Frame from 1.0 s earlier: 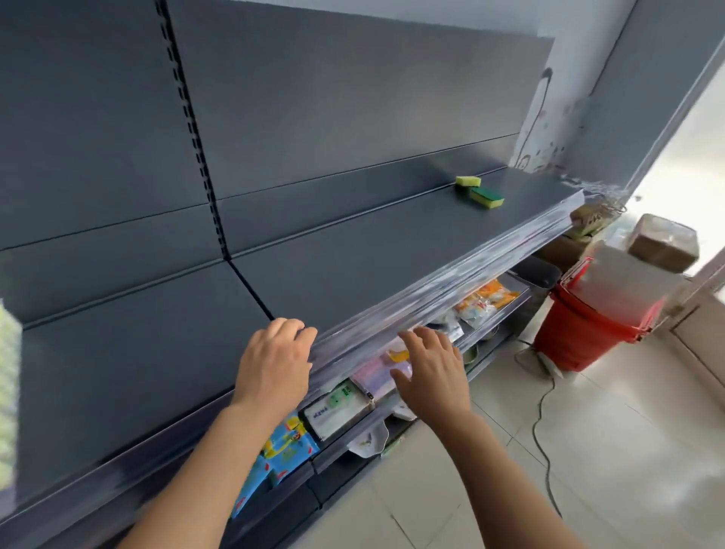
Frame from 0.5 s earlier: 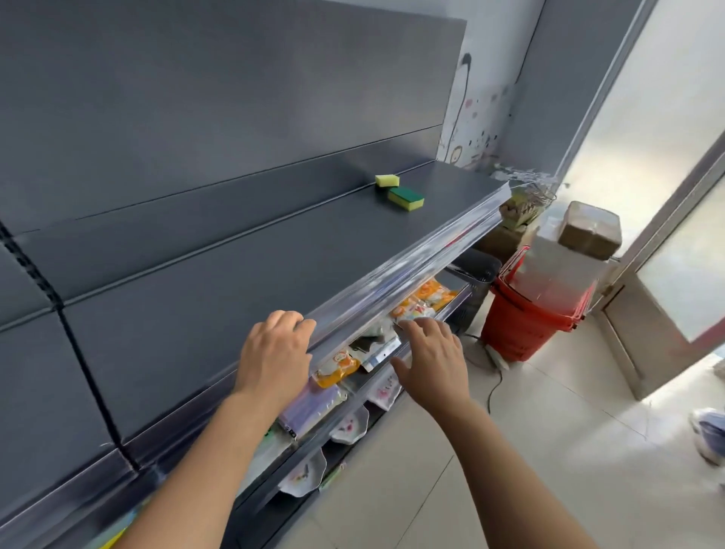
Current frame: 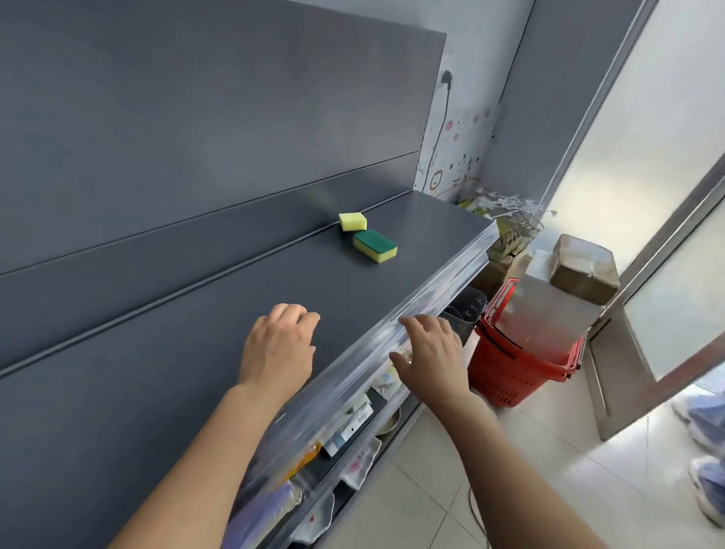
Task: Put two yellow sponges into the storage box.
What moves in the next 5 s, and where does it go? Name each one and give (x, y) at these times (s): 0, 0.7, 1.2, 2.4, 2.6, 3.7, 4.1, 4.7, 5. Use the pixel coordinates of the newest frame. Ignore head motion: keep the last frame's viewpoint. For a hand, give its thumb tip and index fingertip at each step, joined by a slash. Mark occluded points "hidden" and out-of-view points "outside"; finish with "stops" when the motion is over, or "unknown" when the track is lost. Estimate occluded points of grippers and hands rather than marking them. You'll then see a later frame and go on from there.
yellow sponge with green scouring pad: (352, 222) (352, 222) (354, 219) (318, 246) (283, 280) hidden hidden hidden hidden
yellow sponge with green scouring pad: (375, 246) (375, 246) (383, 240) (355, 222) (325, 241) outside hidden hidden hidden
left hand: (312, 345)/(314, 320) (361, 242)/(349, 224) (362, 226)/(344, 223) (318, 238)/(311, 242) (282, 274)/(250, 263) unknown
right hand: (391, 349)/(401, 318) (378, 263)/(376, 236) (389, 252)/(378, 241) (357, 208)/(361, 201) (321, 225)/(323, 219) unknown

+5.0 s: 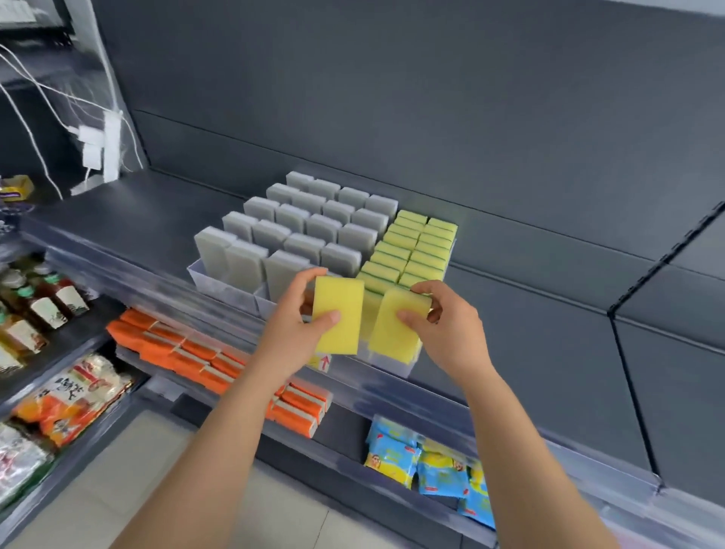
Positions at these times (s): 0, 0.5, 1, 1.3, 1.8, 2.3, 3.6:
yellow sponge with green scouring pad: (338, 315) (349, 297) (352, 290) (349, 293) (350, 289) (353, 296) (360, 326)
yellow sponge with green scouring pad: (399, 325) (403, 320) (400, 325) (399, 330) (398, 339) (395, 342) (392, 340)
left hand: (337, 310)/(331, 270) (351, 295)/(345, 252) (355, 289)/(354, 246) (353, 294)/(353, 250) (353, 285)/(352, 244) (357, 301)/(370, 260) (340, 325)/(364, 307)
right hand: (401, 309)/(411, 290) (404, 305)/(416, 286) (405, 320)/(413, 295) (428, 329)/(411, 308) (416, 333)/(404, 311) (390, 329)/(410, 321) (395, 336)/(402, 316)

